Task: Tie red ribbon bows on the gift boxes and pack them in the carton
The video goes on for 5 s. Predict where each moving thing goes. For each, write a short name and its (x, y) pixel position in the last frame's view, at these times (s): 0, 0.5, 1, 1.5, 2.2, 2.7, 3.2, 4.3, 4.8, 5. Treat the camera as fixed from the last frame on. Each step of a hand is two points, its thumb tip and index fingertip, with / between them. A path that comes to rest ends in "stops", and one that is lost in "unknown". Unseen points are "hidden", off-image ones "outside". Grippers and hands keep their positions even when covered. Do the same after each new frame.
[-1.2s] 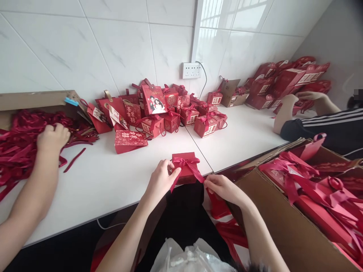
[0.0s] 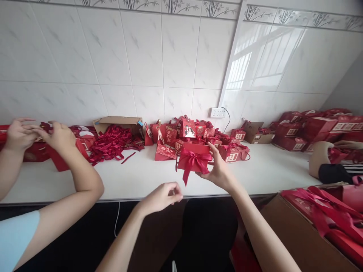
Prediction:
plain red gift box with ribbon bow: (195, 159) (215, 183) (256, 215) (282, 233) (304, 264) (349, 265) outside hidden hidden hidden
left hand: (181, 197)/(177, 200) (201, 181)/(195, 184) (255, 240)/(265, 252) (276, 254)/outside outside (272, 223)/(266, 217) (338, 258)/(351, 252) (230, 192)/(240, 188) (269, 216)/(274, 210) unknown
right hand: (197, 172)/(207, 143) (214, 198)/(233, 160) (253, 229)/(293, 190) (274, 247)/(332, 212) outside outside unknown

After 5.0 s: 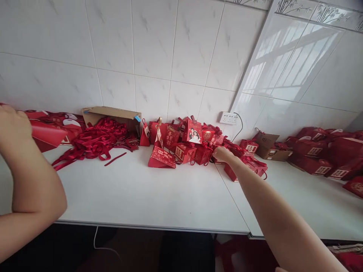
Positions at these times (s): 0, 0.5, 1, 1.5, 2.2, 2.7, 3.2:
red gift box with white lettering and bow: (234, 172) (234, 172) (234, 172) (240, 168) (233, 169) (188, 171) (184, 163)
right hand: (212, 155)/(215, 153) (215, 161)/(218, 157) (209, 163)/(211, 159) (235, 162)/(247, 158) (228, 167)/(241, 157) (182, 167)/(192, 152) (193, 158)/(188, 158)

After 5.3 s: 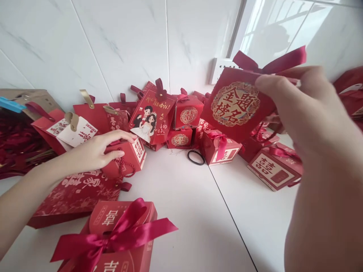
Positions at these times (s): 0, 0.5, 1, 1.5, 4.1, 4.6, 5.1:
red gift box with white lettering and bow: (116, 240) (116, 240) (116, 240) (116, 240) (116, 240) (109, 257) hidden
red gift box with large gold emblem and bow: (241, 102) (198, 253) stops
red gift bag with wedding couple picture: (151, 117) (178, 153) (142, 148) (76, 104) hidden outside outside
small red box with bow and cord handle: (126, 156) (128, 160) (122, 162) (116, 164) stops
black ring band: (196, 157) (196, 157) (196, 157) (196, 157) (207, 157) (181, 196) (181, 196)
left hand: (125, 150)/(133, 143) (138, 158)/(138, 161) (135, 160)/(122, 110) (68, 110)/(31, 92) unknown
right hand: (260, 78)/(271, 80) (182, 149)/(188, 132) (152, 133)/(151, 140) (175, 164)/(169, 157) (221, 155)/(233, 164) outside/(105, 206) unknown

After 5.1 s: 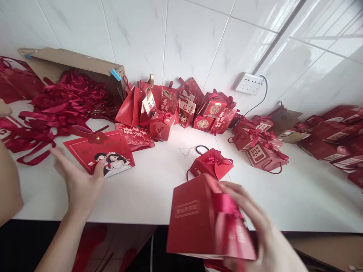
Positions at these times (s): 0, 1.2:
red gift box with white lettering and bow: (207, 219) (107, 169)
red gift box with large gold emblem and bow: (210, 166) (266, 185)
red gift bag with wedding couple picture: (102, 153) (62, 148)
left hand: (107, 163)/(58, 147) (167, 220)/(173, 214)
right hand: (222, 240)/(220, 188) (250, 177)/(262, 171)

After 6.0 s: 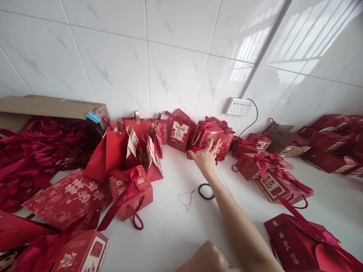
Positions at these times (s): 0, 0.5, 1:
right hand: (191, 151)/(211, 140) (198, 146)/(216, 137) (200, 142)/(222, 133)

